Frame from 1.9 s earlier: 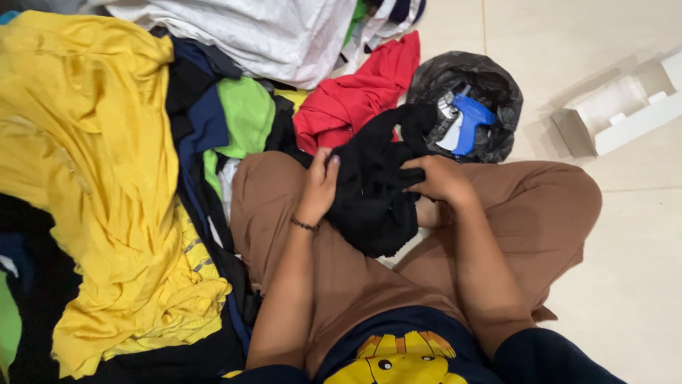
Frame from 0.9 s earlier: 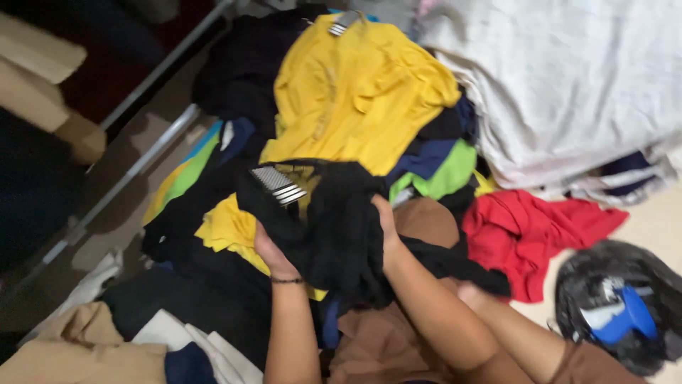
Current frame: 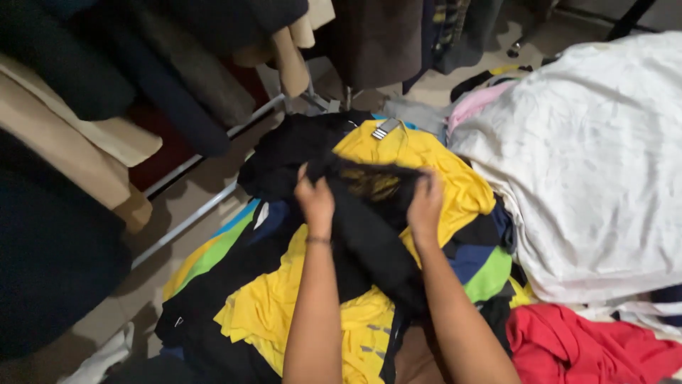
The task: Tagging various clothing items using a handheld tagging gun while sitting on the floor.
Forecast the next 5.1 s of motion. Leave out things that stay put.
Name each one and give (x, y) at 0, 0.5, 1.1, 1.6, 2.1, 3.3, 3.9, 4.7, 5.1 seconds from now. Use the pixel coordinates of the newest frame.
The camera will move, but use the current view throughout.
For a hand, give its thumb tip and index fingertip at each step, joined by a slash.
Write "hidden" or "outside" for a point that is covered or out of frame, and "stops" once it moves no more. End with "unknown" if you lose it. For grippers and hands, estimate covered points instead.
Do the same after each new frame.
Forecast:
black garment with mesh panel: (371, 224) (396, 178) (391, 175) (386, 192) (378, 198) (366, 215) (358, 212) (353, 228) (358, 220)
left hand: (324, 177)/(316, 162) (371, 199)/(358, 191) (364, 212)/(353, 213) (289, 205)/(295, 205) (309, 256)/(311, 244) (305, 253)/(291, 250) (287, 252)/(271, 235) (330, 273)/(334, 262) (367, 242)/(357, 234)
right hand: (422, 178)/(420, 167) (380, 220)/(393, 196) (390, 191)/(388, 184) (347, 270)/(357, 256) (321, 290)/(323, 288) (343, 283)/(350, 285) (352, 284)/(355, 253) (347, 327)/(345, 319) (396, 219)/(415, 205)

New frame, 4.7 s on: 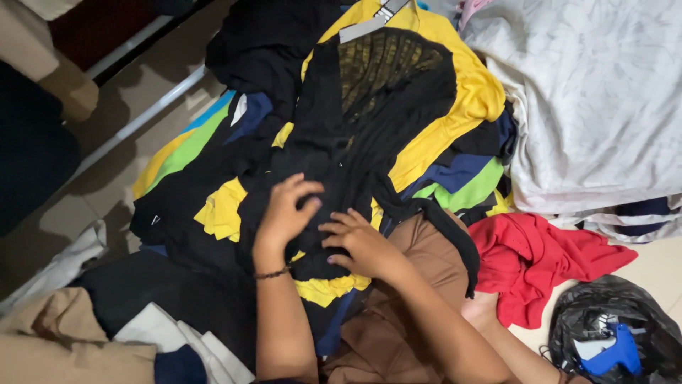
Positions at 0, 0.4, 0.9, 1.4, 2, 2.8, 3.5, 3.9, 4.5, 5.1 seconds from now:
black garment with mesh panel: (346, 155) (352, 146) (343, 159) (354, 147) (356, 153) (365, 155) (361, 158) (352, 151) (358, 158) (359, 157)
left hand: (315, 202)/(321, 191) (360, 172)/(350, 162) (399, 130)/(396, 133) (439, 121)/(437, 91) (468, 140)/(460, 109) (363, 222)/(356, 203) (315, 251)/(326, 253) (286, 190)/(266, 180) (298, 185)/(285, 168) (295, 185)/(289, 181)
right hand: (330, 259)/(328, 251) (395, 149)/(418, 135) (417, 123)/(419, 135) (479, 91)/(507, 76) (379, 241)/(390, 235) (365, 220)/(361, 217) (386, 152)/(400, 168) (359, 131)/(361, 129) (359, 124)/(361, 102) (373, 82)/(368, 70)

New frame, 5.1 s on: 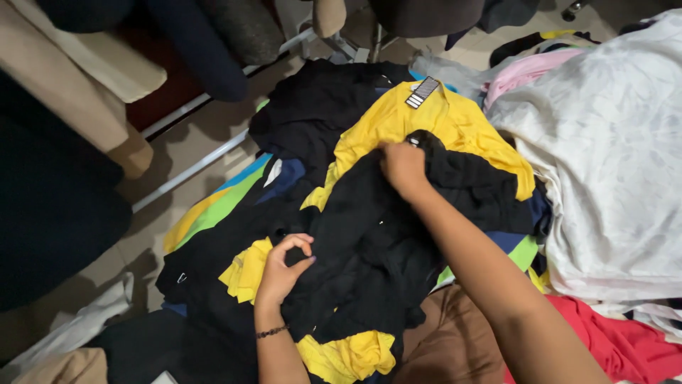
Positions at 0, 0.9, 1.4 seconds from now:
black garment with mesh panel: (375, 233) (357, 205) (362, 223)
left hand: (314, 261)/(308, 258) (238, 246)/(239, 242) (344, 253)/(326, 230)
right hand: (387, 162)/(382, 151) (333, 270)/(330, 262) (344, 272)/(345, 242)

